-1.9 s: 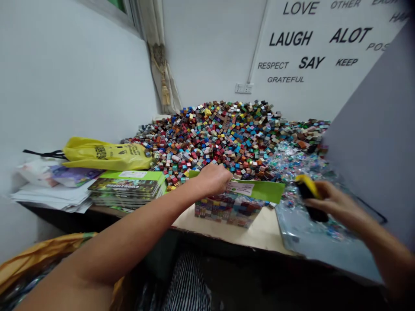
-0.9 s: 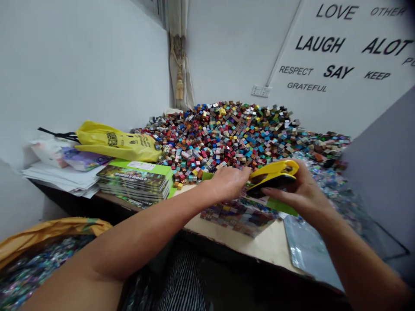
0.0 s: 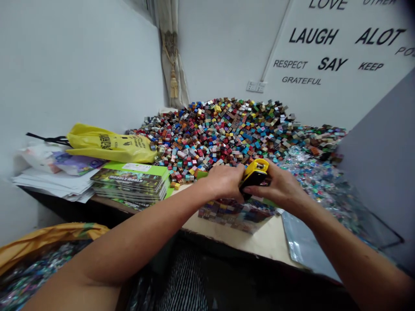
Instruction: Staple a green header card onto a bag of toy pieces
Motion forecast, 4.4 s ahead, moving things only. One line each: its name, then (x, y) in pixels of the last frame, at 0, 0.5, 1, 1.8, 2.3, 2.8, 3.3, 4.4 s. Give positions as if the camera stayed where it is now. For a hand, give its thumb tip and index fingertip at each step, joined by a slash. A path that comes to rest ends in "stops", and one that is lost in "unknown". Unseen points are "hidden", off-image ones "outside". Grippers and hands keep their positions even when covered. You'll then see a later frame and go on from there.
yellow and black stapler: (254, 175) (255, 176) (274, 184) (312, 201) (374, 210) (282, 223) (308, 236) (284, 225)
bag of toy pieces with green header card: (235, 208) (237, 208) (240, 206) (241, 207) stops
left hand: (243, 204)/(242, 178) (244, 197)/(242, 178) (236, 199)/(239, 184) (253, 196)/(254, 188) (265, 192)/(263, 188) (266, 192)/(262, 189) (262, 194)/(263, 192) (260, 191)/(262, 190)

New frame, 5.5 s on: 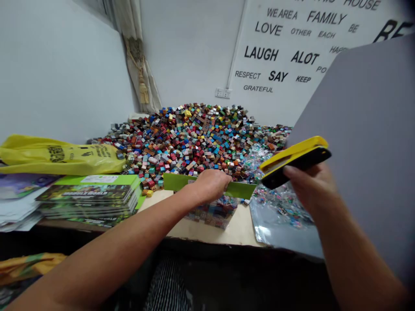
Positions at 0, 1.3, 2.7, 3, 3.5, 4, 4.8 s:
yellow and black stapler: (295, 161) (243, 174) (253, 218) stops
bag of toy pieces with green header card: (211, 202) (213, 203) (209, 202) (209, 208) stops
left hand: (222, 187)/(226, 189) (236, 201)/(233, 173) (177, 196)/(178, 180) (190, 205)/(186, 191) (190, 207)/(183, 189) (185, 197)/(183, 200) (190, 198)/(190, 196)
right hand: (282, 168)/(288, 150) (233, 185)/(237, 166) (260, 200)/(259, 193) (204, 192)/(200, 181) (196, 192)/(201, 191) (198, 195)/(201, 197) (201, 193)/(202, 196)

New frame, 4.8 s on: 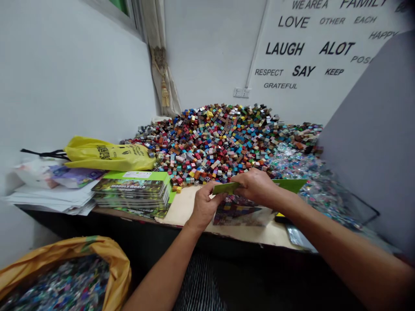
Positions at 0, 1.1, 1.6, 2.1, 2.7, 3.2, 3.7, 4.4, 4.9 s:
yellow and black stapler: (281, 218) (281, 218) (289, 215) (371, 156) (240, 164) (233, 174) (233, 175) (233, 175) (233, 178)
left hand: (227, 192)/(226, 190) (230, 189)/(221, 181) (228, 190)/(221, 184) (226, 190)/(223, 186) (225, 192)/(223, 190) (224, 192)/(223, 189) (222, 192)/(221, 191) (235, 199)/(229, 179) (234, 202)/(228, 182)
right hand: (236, 188)/(236, 191) (308, 203)/(303, 197) (276, 205)/(278, 204) (365, 161)/(372, 142) (234, 176)/(238, 155) (229, 186)/(229, 164) (228, 186)/(230, 167) (228, 187)/(230, 168) (226, 192)/(228, 172)

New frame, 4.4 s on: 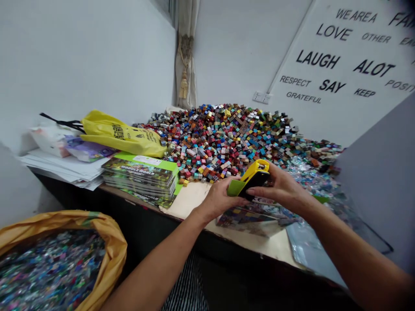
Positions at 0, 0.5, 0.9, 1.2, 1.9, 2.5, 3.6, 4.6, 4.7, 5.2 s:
yellow and black stapler: (254, 178) (253, 182) (371, 191) (335, 248) (366, 253) (300, 159) (329, 173) outside outside outside
bag of toy pieces with green header card: (257, 212) (257, 212) (263, 207) (263, 207) (263, 207) (260, 208) (267, 201) (349, 204) (349, 204) (310, 210)
left hand: (251, 203)/(246, 182) (250, 207)/(245, 184) (254, 210)/(239, 175) (317, 254)/(310, 220) (328, 260)/(302, 228) (246, 195)/(241, 191) (244, 192)/(238, 187) (265, 222)/(260, 203) (264, 219)/(260, 204) (252, 177)/(234, 151)
right hand: (247, 190)/(249, 170) (245, 195)/(247, 174) (326, 189)/(350, 166) (346, 253)/(323, 222) (352, 263)/(319, 224) (292, 168)/(283, 153) (318, 179)/(300, 164) (344, 173)/(354, 158) (336, 173)/(347, 151) (307, 191)/(292, 186)

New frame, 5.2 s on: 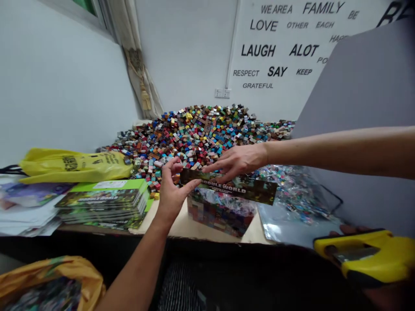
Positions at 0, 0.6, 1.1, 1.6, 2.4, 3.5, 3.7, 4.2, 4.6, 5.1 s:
yellow and black stapler: (366, 257) (264, 213) (275, 209) (286, 204) (286, 204) (286, 204) (286, 204) (275, 216) (273, 202) (278, 159)
bag of toy pieces with green header card: (224, 203) (225, 203) (234, 202) (226, 199) (225, 201) (231, 196) (229, 194) (230, 198) (222, 202) (219, 201)
left hand: (198, 179)/(178, 159) (225, 185)/(222, 185) (223, 186)/(221, 186) (220, 187)/(214, 185) (216, 189)/(214, 187) (228, 184)/(224, 187) (229, 183)/(224, 185) (229, 185)/(224, 185) (227, 186)/(225, 187) (226, 186)/(226, 186)
right hand: (231, 183)/(222, 181) (253, 198)/(265, 205) (259, 169)/(260, 172) (233, 201)/(231, 191) (238, 190)/(239, 188) (275, 209)/(271, 204) (301, 223)/(298, 223) (269, 220)/(270, 206) (270, 193)/(270, 191) (279, 144)/(277, 146)

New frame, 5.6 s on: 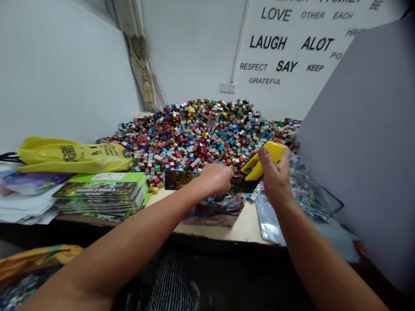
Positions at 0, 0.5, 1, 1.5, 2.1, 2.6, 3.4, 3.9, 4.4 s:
yellow and black stapler: (265, 161) (269, 156) (262, 168) (255, 173) (254, 173) (272, 185) (272, 172) (261, 178) (258, 174)
right hand: (262, 150)/(268, 148) (272, 142)/(273, 144) (287, 152)/(276, 151) (287, 166)/(277, 158) (280, 164)/(277, 156) (343, 167)/(293, 161) (318, 164)/(293, 159) (277, 164)/(281, 150) (270, 165)/(270, 158)

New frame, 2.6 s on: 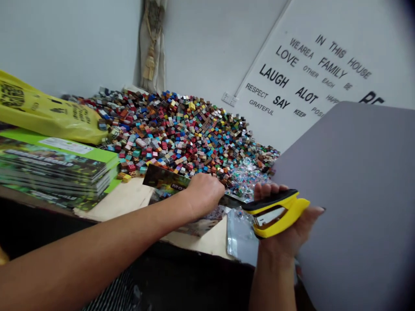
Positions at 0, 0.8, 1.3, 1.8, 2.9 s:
yellow and black stapler: (276, 213) (277, 200) (261, 202) (260, 196) (235, 192)
right hand: (331, 210)/(286, 190) (311, 200)/(287, 188) (272, 189)/(278, 176) (266, 188)/(265, 180) (226, 184)/(235, 183)

